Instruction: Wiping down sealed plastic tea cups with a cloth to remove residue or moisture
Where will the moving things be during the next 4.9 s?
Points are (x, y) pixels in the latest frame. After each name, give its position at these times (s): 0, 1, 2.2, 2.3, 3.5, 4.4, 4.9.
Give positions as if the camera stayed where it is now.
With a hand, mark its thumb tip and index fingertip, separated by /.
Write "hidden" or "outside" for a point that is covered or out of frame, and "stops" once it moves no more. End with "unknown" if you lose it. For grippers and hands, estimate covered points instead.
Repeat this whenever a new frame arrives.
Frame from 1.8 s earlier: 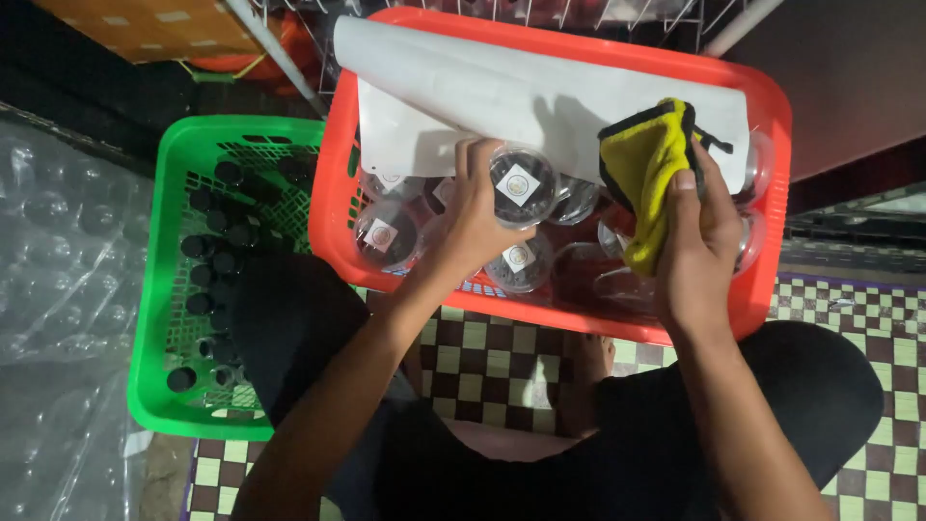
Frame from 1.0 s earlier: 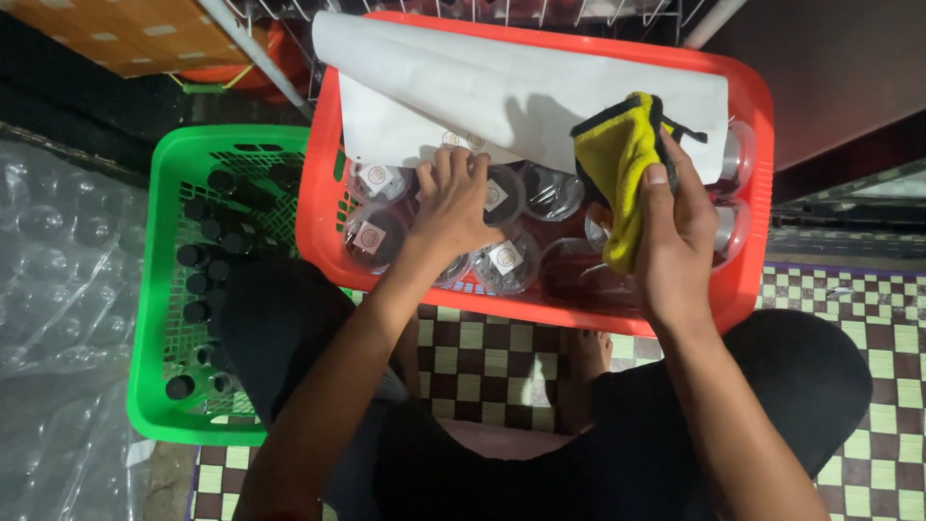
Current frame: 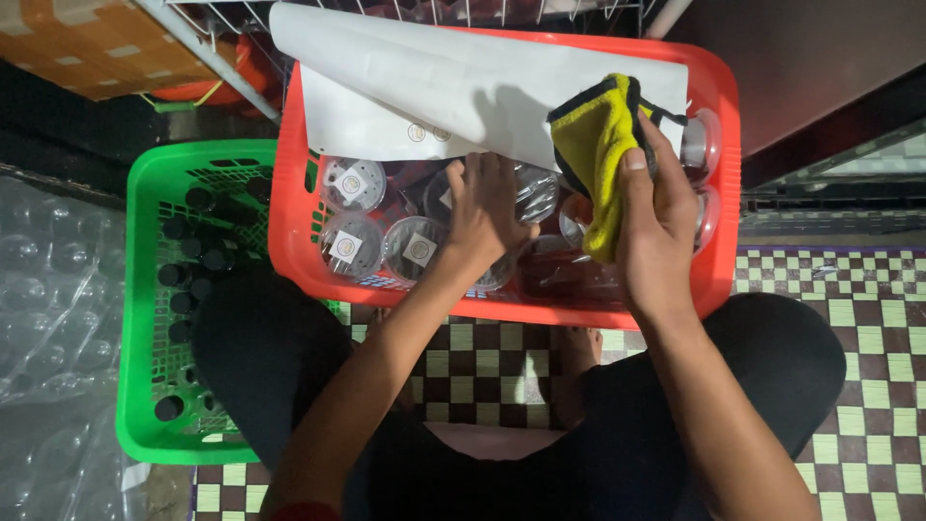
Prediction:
yellow cloth with black trim: (598, 156) (602, 150) (548, 160) (554, 161) (511, 203) stops
sealed tea cup without sticker: (530, 194) (493, 187) (463, 202) (468, 204) (436, 194) stops
left hand: (535, 230)/(507, 168) (489, 142)/(471, 87) (435, 134)/(446, 140) (433, 133)/(443, 141) (390, 132)/(448, 139) (401, 114)/(405, 135) (427, 123)/(409, 126)
right hand: (638, 155)/(638, 109) (642, 150)/(647, 110) (566, 162)/(575, 124) (576, 165)/(581, 125) (503, 217)/(498, 188) (495, 221)/(488, 199) (496, 227)/(490, 200)

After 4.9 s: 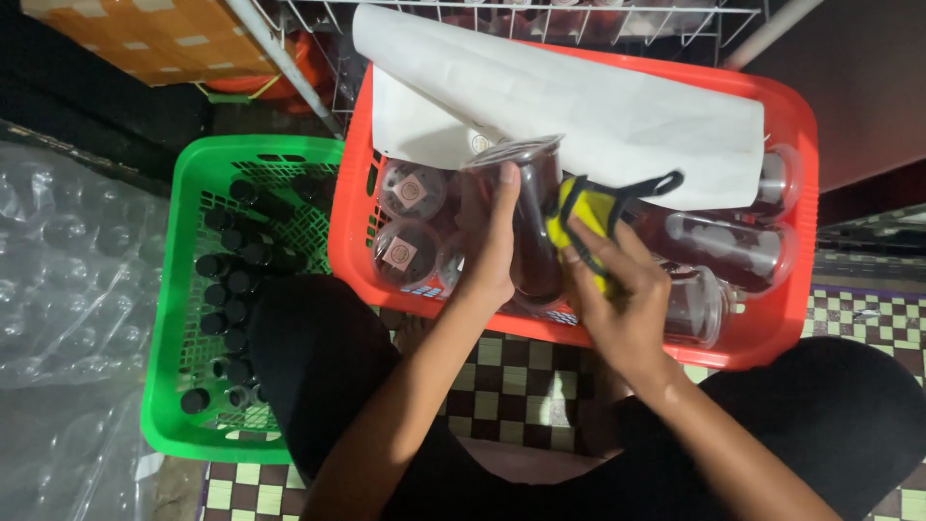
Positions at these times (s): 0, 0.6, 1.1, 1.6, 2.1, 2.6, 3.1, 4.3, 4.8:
yellow cloth with black trim: (586, 224) (606, 224) (565, 236) (603, 233) (606, 224) (610, 211) (591, 237) (602, 235) (601, 233)
sealed tea cup without sticker: (530, 220) (554, 236) (526, 215) (552, 246) (551, 233) (553, 245) (541, 237) (552, 234) (555, 241)
left hand: (518, 143)/(481, 142) (526, 176)/(515, 156) (540, 186)/(530, 201) (539, 189)/(518, 173) (518, 169)/(518, 174) (509, 196)/(503, 189) (504, 200)/(499, 193) (532, 180)/(531, 167) (525, 173)/(526, 168)
right hand: (571, 254)/(569, 226) (595, 251)/(615, 204) (549, 287)/(544, 240) (599, 227)/(587, 187) (623, 220)/(617, 178) (609, 234)/(608, 196) (571, 281)/(593, 220) (622, 244)/(612, 193) (609, 233)/(603, 196)

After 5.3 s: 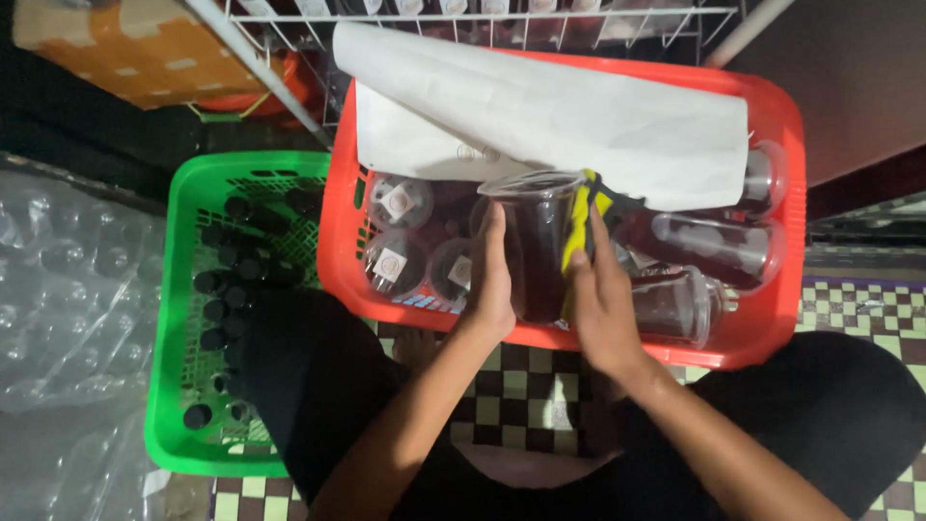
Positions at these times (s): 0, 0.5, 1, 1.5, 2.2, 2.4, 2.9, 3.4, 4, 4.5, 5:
yellow cloth with black trim: (584, 220) (575, 236) (582, 245) (593, 222) (603, 225) (594, 227) (588, 249) (586, 230) (589, 223) (585, 227) (570, 226)
sealed tea cup without sticker: (537, 246) (527, 236) (537, 237) (545, 239) (555, 246) (539, 244) (550, 243) (533, 238) (538, 234) (540, 240) (520, 231)
left hand: (504, 198)/(501, 177) (555, 201)/(524, 181) (526, 185)/(539, 181) (582, 203)/(514, 176) (536, 218)/(517, 196) (515, 205)/(496, 183) (529, 207)/(519, 188) (552, 212)/(517, 178) (553, 193)/(500, 175) (537, 184)/(492, 171) (534, 207)/(503, 181)
right hand: (576, 261)/(582, 209) (586, 250)/(588, 199) (581, 219)/(573, 188) (590, 254)/(595, 210) (604, 232)/(614, 191) (584, 261)/(600, 205) (597, 242)/(594, 213) (576, 263)/(589, 208) (580, 251)/(600, 196) (593, 229)/(587, 187) (553, 274)/(572, 218)

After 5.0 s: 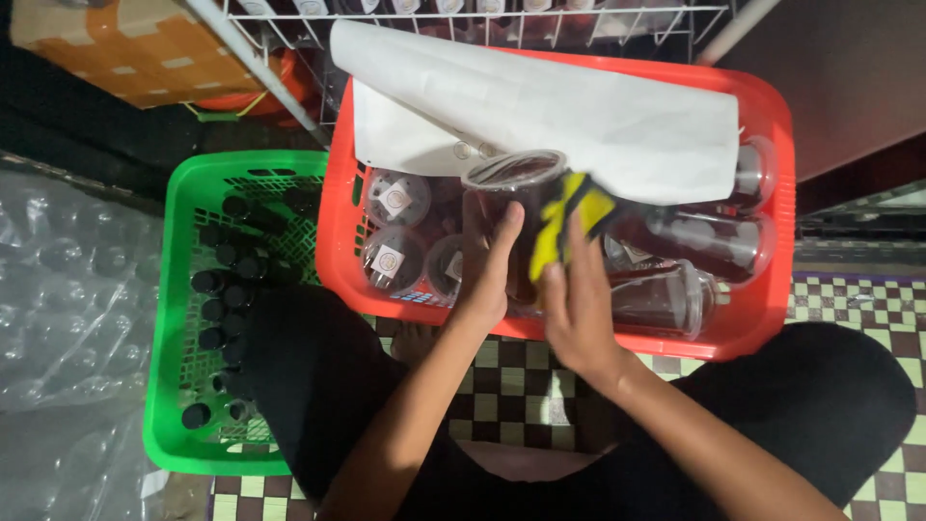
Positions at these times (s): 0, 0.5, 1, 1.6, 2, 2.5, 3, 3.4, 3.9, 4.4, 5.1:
yellow cloth with black trim: (567, 221) (548, 273) (601, 226) (579, 218) (612, 166) (562, 192) (564, 194) (570, 222) (558, 231) (591, 214) (647, 198)
sealed tea cup without sticker: (518, 226) (480, 212) (527, 228) (525, 228) (580, 233) (513, 231) (509, 233) (514, 237) (510, 239) (537, 242) (550, 228)
left hand: (531, 202)/(501, 177) (424, 199)/(446, 188) (509, 186)/(496, 190) (550, 227)/(498, 183) (605, 271)/(560, 186) (548, 247)/(523, 196) (522, 254)/(534, 206) (545, 248)/(548, 212) (548, 251)/(541, 212) (573, 269)/(573, 193) (595, 263)/(543, 171)
right hand: (550, 268)/(569, 213) (522, 314)/(571, 261) (645, 248)/(645, 203) (565, 261)/(586, 207) (626, 193)/(634, 164) (567, 270)/(551, 211) (561, 256)/(550, 193) (571, 261)/(576, 196) (526, 278)/(576, 184) (616, 211)/(608, 150) (690, 170)/(626, 180)

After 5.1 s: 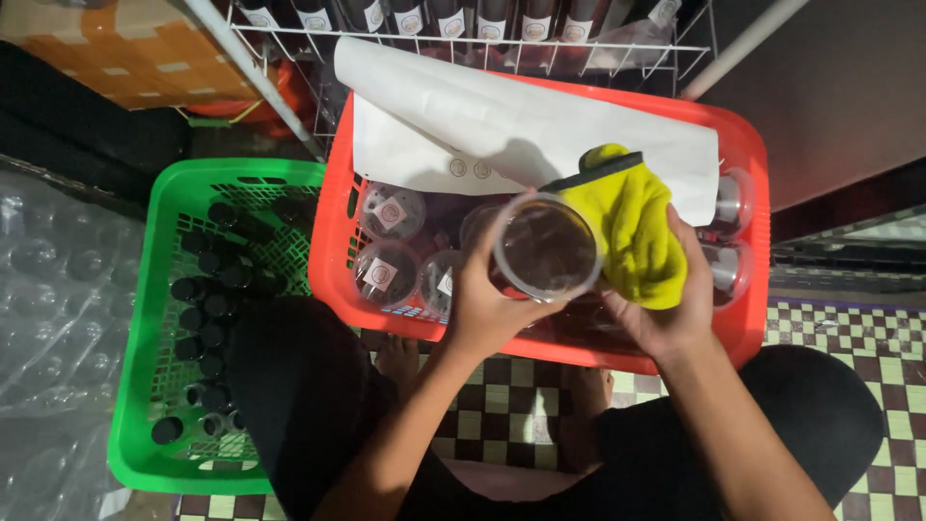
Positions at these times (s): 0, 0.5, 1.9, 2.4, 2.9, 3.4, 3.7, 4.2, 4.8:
yellow cloth with black trim: (632, 226) (580, 248) (605, 230) (618, 236) (602, 242) (600, 250) (607, 248) (604, 248) (603, 255)
sealed tea cup without sticker: (543, 252) (523, 258) (552, 291) (556, 283) (544, 294) (543, 279) (545, 289) (547, 271) (541, 287)
left hand: (585, 287)/(536, 197) (521, 222)/(482, 200) (573, 259)/(556, 238) (528, 232)/(530, 225) (556, 276)/(557, 245) (544, 230)/(538, 219) (543, 268)/(555, 247) (563, 289)/(545, 248) (570, 308)/(553, 247)
right hand: (673, 201)/(613, 208) (591, 269)/(602, 206) (629, 253)/(609, 208) (639, 238)/(618, 214) (630, 243)/(596, 208) (611, 268)/(599, 225) (634, 248)/(608, 205) (617, 270)/(605, 222) (619, 282)/(605, 237)

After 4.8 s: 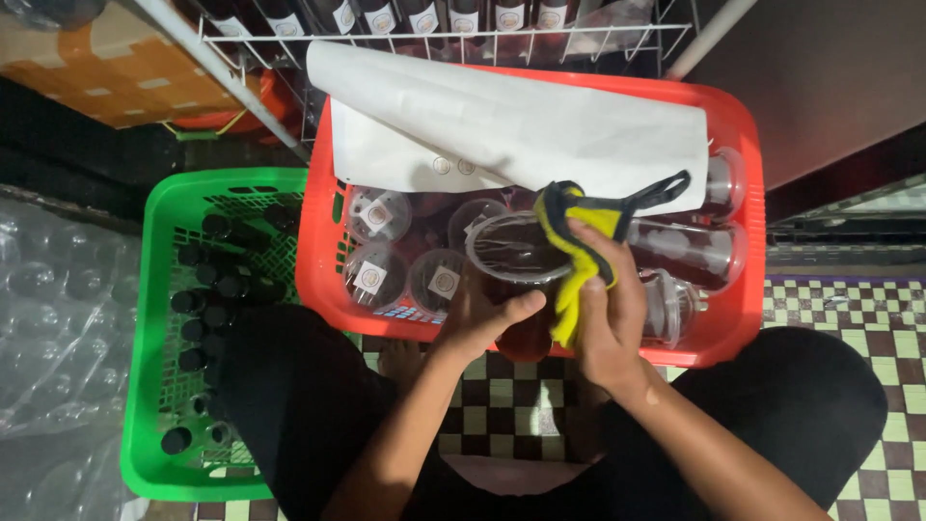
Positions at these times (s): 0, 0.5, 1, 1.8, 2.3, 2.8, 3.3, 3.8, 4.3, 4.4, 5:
yellow cloth with black trim: (579, 246) (570, 240) (571, 226) (528, 216) (538, 232) (560, 225) (562, 218) (554, 228) (547, 235) (537, 233) (556, 247)
sealed tea cup without sticker: (522, 281) (515, 269) (522, 210) (490, 207) (488, 220) (512, 220) (513, 214) (506, 220) (503, 238) (496, 237) (494, 237)
left hand: (551, 301)/(534, 240) (495, 220)/(511, 218) (495, 142)/(493, 154) (468, 137)/(462, 137) (462, 174)/(441, 164) (499, 194)/(498, 169) (545, 219)/(507, 187) (536, 219)/(495, 178) (480, 174)/(476, 157) (475, 185)/(472, 174) (473, 177)/(485, 166)
right hand: (596, 273)/(580, 227) (567, 230)/(574, 193) (560, 246)/(588, 175) (513, 245)/(545, 171) (538, 254)/(547, 180) (566, 220)/(578, 163) (541, 238)/(580, 171) (526, 249)/(574, 179) (551, 220)/(555, 184) (535, 250)/(558, 181) (567, 239)/(558, 206)

